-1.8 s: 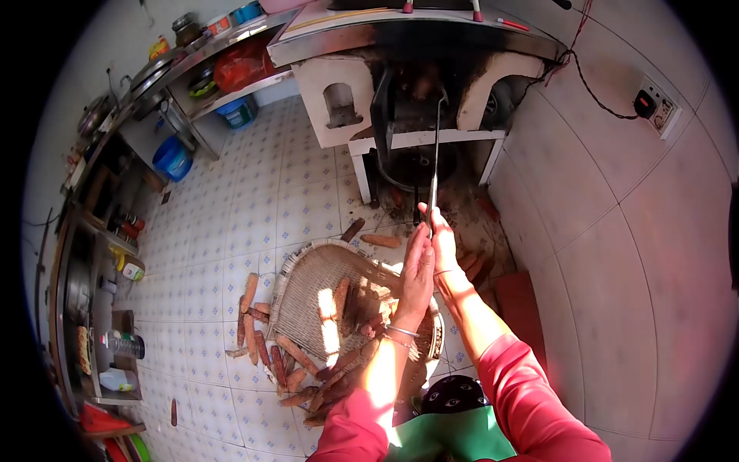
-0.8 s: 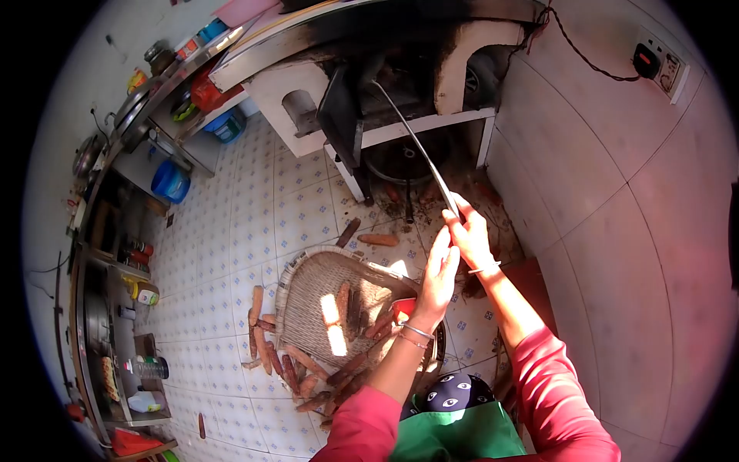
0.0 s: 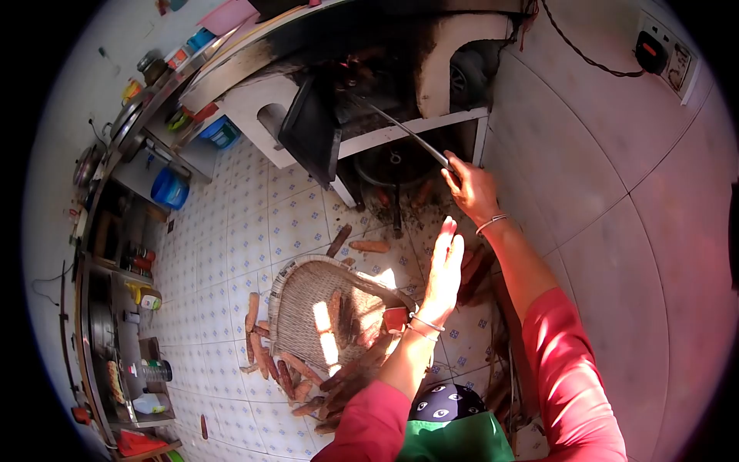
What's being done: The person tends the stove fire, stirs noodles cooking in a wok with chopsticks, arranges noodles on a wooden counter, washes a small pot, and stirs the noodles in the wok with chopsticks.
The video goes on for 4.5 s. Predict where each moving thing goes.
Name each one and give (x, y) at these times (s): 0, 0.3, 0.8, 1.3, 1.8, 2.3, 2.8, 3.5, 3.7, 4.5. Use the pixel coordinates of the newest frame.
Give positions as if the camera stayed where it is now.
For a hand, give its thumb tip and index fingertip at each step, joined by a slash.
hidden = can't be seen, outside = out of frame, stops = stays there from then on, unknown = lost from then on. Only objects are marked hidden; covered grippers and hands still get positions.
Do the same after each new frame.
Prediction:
long-handled metal fire shovel: (402, 127) (397, 126) (395, 137) (414, 274) (379, 303) (416, 255) (421, 181) (430, 195) (439, 210) hidden
dark metal stove door: (309, 132) (309, 132) (309, 132) (309, 132) (309, 132) (346, 107) (359, 83) (360, 87) (362, 94) (362, 94)
left hand: (459, 242)/(449, 221) (447, 254)/(444, 235) (436, 298)/(435, 277) (422, 354)/(422, 332) (424, 366)/(422, 343) (449, 365)/(446, 337) (438, 354)/(439, 329) (442, 367)/(445, 341) (444, 369)/(447, 343) (464, 367)/(471, 347)
right hand: (446, 171)/(448, 153) (424, 161)/(429, 146) (437, 199)/(443, 182) (453, 349)/(454, 330) (432, 369)/(436, 349) (454, 347)/(461, 325) (450, 278)/(450, 263) (464, 295)/(463, 273) (468, 308)/(467, 290) (504, 353)/(502, 356)

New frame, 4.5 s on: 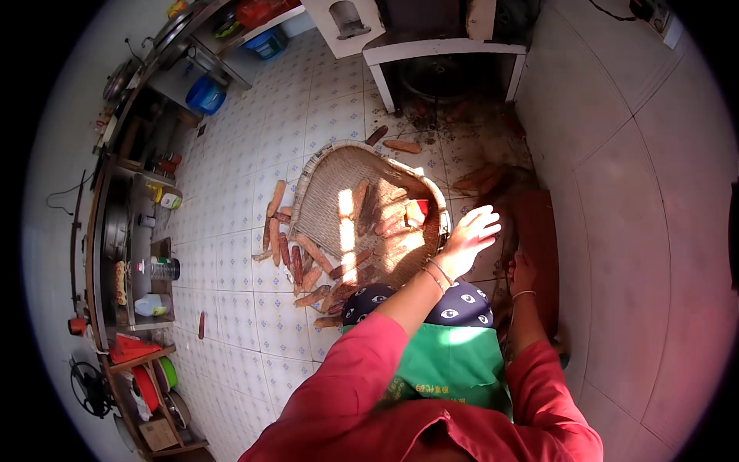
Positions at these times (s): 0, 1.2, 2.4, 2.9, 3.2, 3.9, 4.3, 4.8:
left hand: (485, 220)/(491, 209) (353, 177)/(366, 169) unknown
right hand: (516, 252)/(513, 255) (353, 169)/(351, 161) unknown

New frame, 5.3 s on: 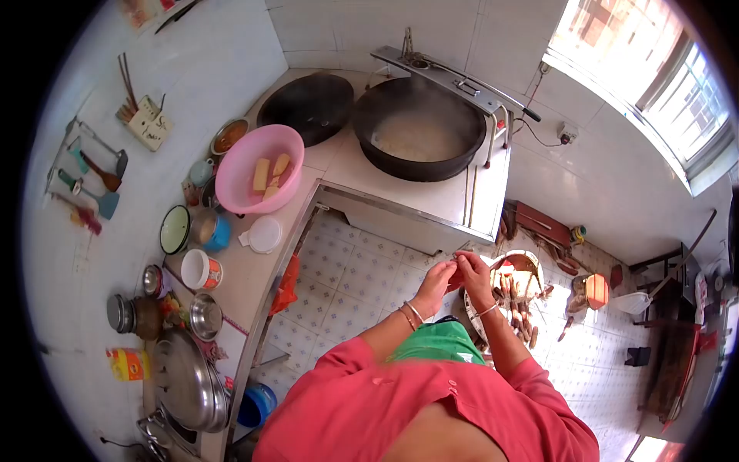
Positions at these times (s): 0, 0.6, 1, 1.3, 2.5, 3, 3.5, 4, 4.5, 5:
pair of long wooden chopsticks: (470, 196) (470, 196) (469, 186) (471, 188) (459, 145) (421, 136) (412, 118) (410, 142) (439, 130) (426, 153)
batch of boiling noodles: (417, 139) (417, 139) (417, 139) (417, 139) (417, 139) (408, 133) (406, 133) (407, 130) (410, 130) (402, 128)
left hand: (453, 267)/(459, 267) (468, 197)/(471, 202) (462, 188)/(463, 192) (458, 190)/(458, 194) (458, 135)/(466, 139) (392, 136)/(401, 136) (397, 131)/(404, 132) (404, 130)/(412, 131) stops
right hand: (462, 257)/(457, 255) (473, 208)/(479, 207) (465, 201)/(474, 199) (465, 201)/(473, 203) (462, 136)/(460, 129) (425, 117)/(427, 124) (416, 99)/(413, 106) (413, 124)/(413, 129) (436, 116)/(438, 117) (427, 135)/(429, 140)

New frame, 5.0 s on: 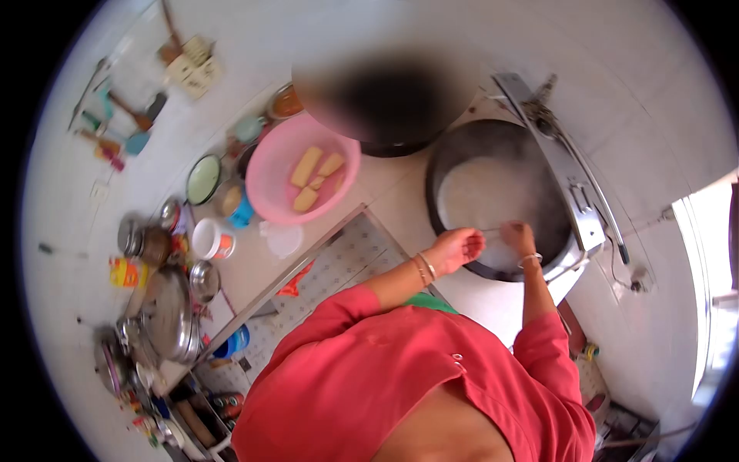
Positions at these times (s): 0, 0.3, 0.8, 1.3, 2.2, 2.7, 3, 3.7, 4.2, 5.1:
pair of long wooden chopsticks: (494, 233) (463, 247) (390, 277) (298, 311) outside outside outside outside outside outside
batch of boiling noodles: (483, 199) (478, 202) (478, 230) hidden hidden hidden hidden hidden hidden hidden
left hand: (473, 229)/(479, 235) (457, 230)/(462, 236) (423, 273)/(429, 275) (319, 367)/(324, 367) outside outside outside outside outside outside
right hand: (505, 224)/(504, 228) (509, 218)/(509, 225) (518, 197)/(510, 198) (324, 292)/(316, 297) outside outside outside outside outside outside

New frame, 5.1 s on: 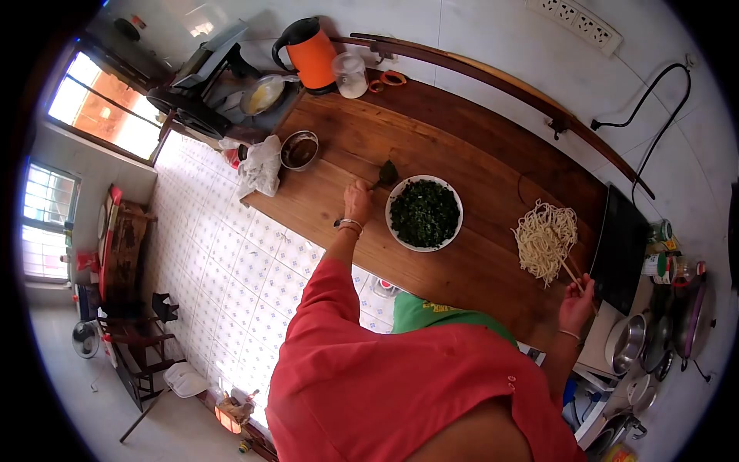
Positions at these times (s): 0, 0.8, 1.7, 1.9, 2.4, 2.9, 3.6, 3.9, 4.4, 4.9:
pair of long wooden chopsticks: (570, 268) (570, 264) (586, 293) (582, 309) (582, 315) (601, 290) (583, 316) (591, 312) (583, 281) (604, 267)
metal spatula: (372, 186) (379, 200) (367, 173) stops
white bowl of chopped greens: (424, 214) (424, 214) (414, 184) stops
left hand: (370, 192)/(367, 187) (377, 208)/(380, 205) (403, 214)/(407, 212) (413, 231)/(418, 230) (439, 272)/(440, 270) (493, 282)/(494, 279) (497, 308)/(499, 307) (501, 309)/(503, 306) (517, 299)/(516, 295) (524, 284)/(524, 281)
right hand: (594, 281)/(587, 275) (593, 277)/(587, 270) (601, 308)/(595, 301) (598, 333)/(593, 325) (598, 327)/(592, 320) (617, 296)/(609, 292) (598, 329)/(592, 323) (607, 325)/(600, 319) (599, 279)/(590, 276) (619, 261)/(610, 261)

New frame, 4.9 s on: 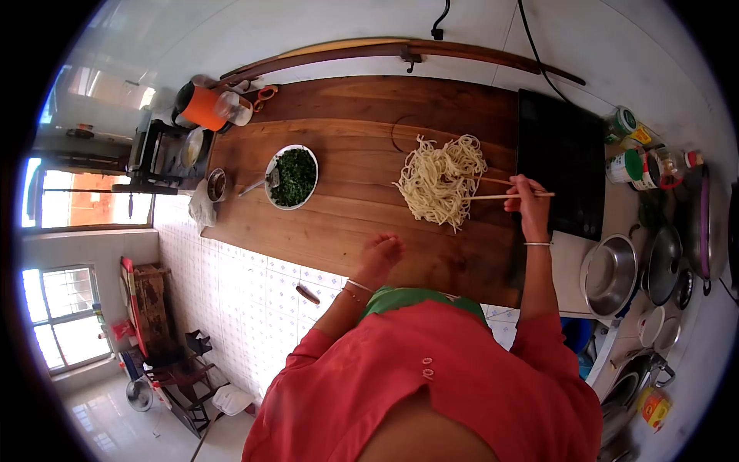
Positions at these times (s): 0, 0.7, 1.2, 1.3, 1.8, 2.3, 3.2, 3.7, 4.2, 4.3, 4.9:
pair of long wooden chopsticks: (502, 191) (466, 205) (467, 204) (448, 209) (419, 218) (426, 205) (476, 172) (447, 197) (413, 198) (427, 189) (431, 222)
pile of pale yellow noodles: (440, 180) (430, 188) (422, 185) (422, 184) (392, 188) (417, 185) (430, 177) (422, 181) stops
left hand: (391, 239)/(394, 235) (388, 244)/(391, 241) (315, 243)/(318, 238) (302, 244)/(305, 240) (359, 229)/(359, 226) (389, 261)/(388, 250) (414, 237)/(418, 232) (417, 238)/(421, 234) (397, 247)/(402, 243) (395, 250)/(400, 246) (397, 259)/(401, 256)
right hand: (521, 176)/(512, 180) (476, 192)/(468, 195) (482, 186)/(477, 189) (449, 192)/(448, 194) (414, 214)/(425, 206) (424, 216)/(431, 201) (490, 161)/(485, 162) (460, 181)/(456, 185) (420, 190)/(416, 192) (432, 178)/(430, 178) (439, 212)/(435, 212)

